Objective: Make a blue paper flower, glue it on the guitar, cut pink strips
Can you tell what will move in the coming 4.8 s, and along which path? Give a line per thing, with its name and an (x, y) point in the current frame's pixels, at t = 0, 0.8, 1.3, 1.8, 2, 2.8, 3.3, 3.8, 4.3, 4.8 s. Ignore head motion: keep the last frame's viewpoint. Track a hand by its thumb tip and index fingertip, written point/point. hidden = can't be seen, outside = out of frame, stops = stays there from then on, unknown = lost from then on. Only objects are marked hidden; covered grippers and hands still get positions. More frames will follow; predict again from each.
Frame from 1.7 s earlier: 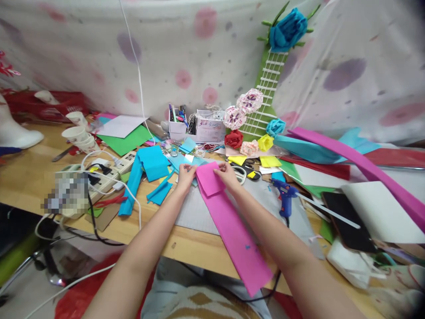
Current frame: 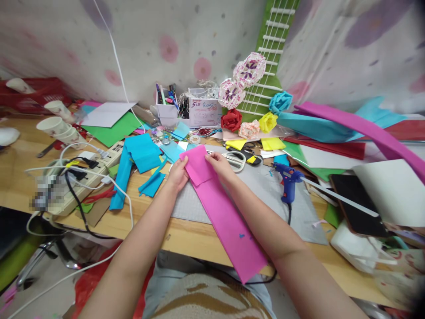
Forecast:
folded pink paper strip: (222, 213) (222, 213) (230, 210) (227, 205) (227, 198) (223, 199) (222, 191) (224, 194) (221, 193) (218, 193)
left hand: (191, 155)/(193, 155) (189, 155)/(192, 155) (185, 161)/(183, 157) (175, 161)/(179, 155) (170, 159)/(172, 155) (189, 170)/(183, 171) (185, 168)/(179, 165) (197, 178)/(199, 168) (205, 186)/(207, 173) (173, 162)/(172, 154)
right hand: (204, 156)/(208, 160) (199, 152)/(201, 152) (201, 176)/(204, 171) (199, 179)/(199, 173) (203, 182)/(201, 177) (203, 185)/(204, 179) (225, 188)/(226, 185) (230, 175)/(232, 174) (218, 197)/(216, 189) (240, 182)/(238, 181)

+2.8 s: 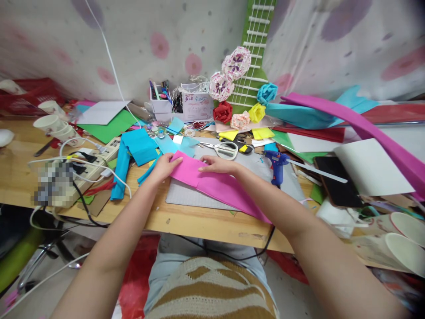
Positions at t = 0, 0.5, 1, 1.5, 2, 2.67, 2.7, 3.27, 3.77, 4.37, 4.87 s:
light blue paper scrap: (188, 145) (188, 145) (188, 145) (188, 145) (188, 145) (188, 145) (188, 145) (188, 145) (188, 145) (188, 145) (193, 128)
bright blue crepe paper strip: (134, 149) (134, 149) (134, 149) (134, 149) (134, 149) (134, 149) (134, 149) (127, 140) (127, 140) (129, 146) (129, 146)
left hand: (185, 160)/(179, 162) (181, 159)/(175, 156) (193, 167)/(194, 158) (201, 174)/(202, 163) (170, 153)/(168, 146) (154, 144)/(149, 136) (154, 144)/(148, 135) (154, 139)/(147, 132) (153, 131)/(151, 128) (162, 132)/(157, 124) (179, 153)/(176, 141)
right hand: (198, 172)/(199, 168) (218, 174)/(220, 172) (223, 162)/(225, 162) (213, 182)/(211, 176) (233, 168)/(230, 168) (225, 157)/(223, 157) (225, 157)/(223, 157) (186, 134)/(185, 135) (190, 135)/(189, 134) (206, 140)/(203, 138) (206, 131)/(205, 131)

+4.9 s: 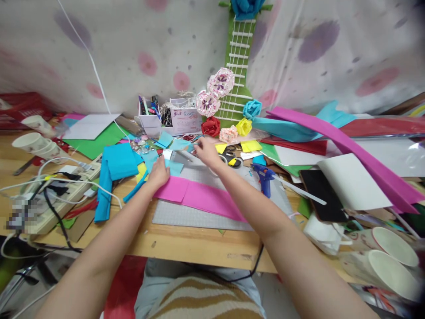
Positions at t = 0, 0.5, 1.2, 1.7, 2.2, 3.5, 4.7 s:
light blue paper scrap: (181, 145) (193, 133) (237, 185) (238, 202) (249, 200) (238, 201) (245, 195)
left hand: (168, 169)/(166, 156) (175, 160)/(173, 151) (220, 189)/(223, 179) (231, 203)/(228, 188) (227, 199)/(229, 185) (225, 200)/(228, 190) (225, 199)/(227, 188)
right hand: (195, 147)/(194, 147) (205, 148)/(209, 150) (238, 187)/(239, 187) (242, 204)/(238, 202) (249, 200)/(248, 197) (241, 203)/(235, 206) (253, 193)/(241, 193)

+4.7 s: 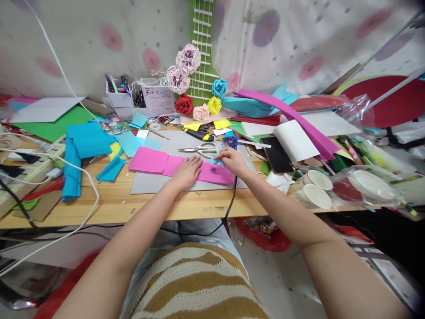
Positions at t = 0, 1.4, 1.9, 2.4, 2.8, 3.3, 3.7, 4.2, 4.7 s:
light blue paper scrap: (216, 160) (210, 162) (197, 160) (182, 156) (171, 152) (177, 137) (174, 142) hidden hidden
left hand: (200, 169)/(202, 160) (193, 170)/(195, 162) (194, 170)/(196, 162) (179, 156)/(185, 158) (170, 147)/(169, 149) (175, 139)/(175, 138) (172, 144)/(174, 143) (147, 133)/(146, 138) (93, 164)/(100, 161)
right hand: (223, 159)/(214, 160) (215, 163)/(211, 166) (216, 167)/(212, 169) (184, 154)/(185, 155) (173, 150)/(171, 151) (175, 138)/(181, 132) (175, 143)/(176, 135) (171, 139)/(173, 133) (182, 147)/(181, 141)

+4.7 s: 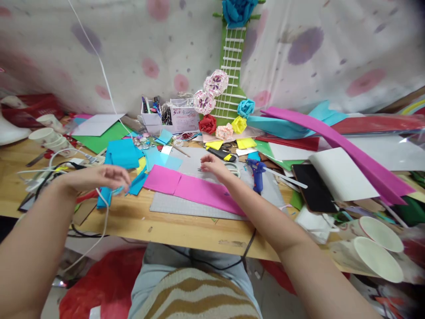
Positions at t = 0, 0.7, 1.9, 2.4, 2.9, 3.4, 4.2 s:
folded pink paper strip: (196, 190) (197, 190) (187, 185) (187, 182) (197, 188) (198, 185) (204, 187)
white-handled scissors: (228, 169) (219, 171) hidden hidden hidden (214, 169) (214, 169)
left hand: (123, 183)/(129, 178) (158, 179)/(150, 177) (154, 157)/(153, 156) (156, 148)/(161, 148) (178, 163)/(171, 151) (183, 169)/(180, 162) (186, 170)/(183, 161)
right hand: (202, 167)/(202, 161) (221, 170)/(218, 166) (194, 166)/(195, 157) unknown

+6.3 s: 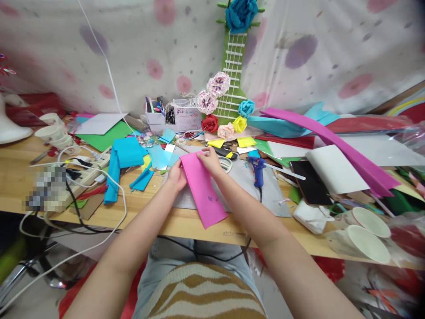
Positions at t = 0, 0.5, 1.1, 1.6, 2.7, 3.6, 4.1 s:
folded pink paper strip: (203, 188) (198, 180) (209, 201) stops
left hand: (186, 156)/(193, 157) (185, 149)/(189, 145) (184, 182)/(186, 167) (177, 176)/(175, 163) (177, 174)/(179, 164) (188, 180)/(190, 168) (188, 182)/(190, 169)
right hand: (197, 154)/(202, 151) (199, 149)/(201, 145) (196, 170)/(195, 164) (184, 182)/(185, 181) (190, 186)/(185, 185) (193, 179)/(186, 179) (190, 175)/(184, 164)

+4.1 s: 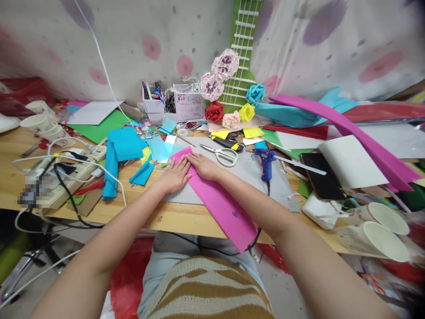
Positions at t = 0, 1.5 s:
right hand: (192, 168)/(186, 157) (184, 162)/(180, 152)

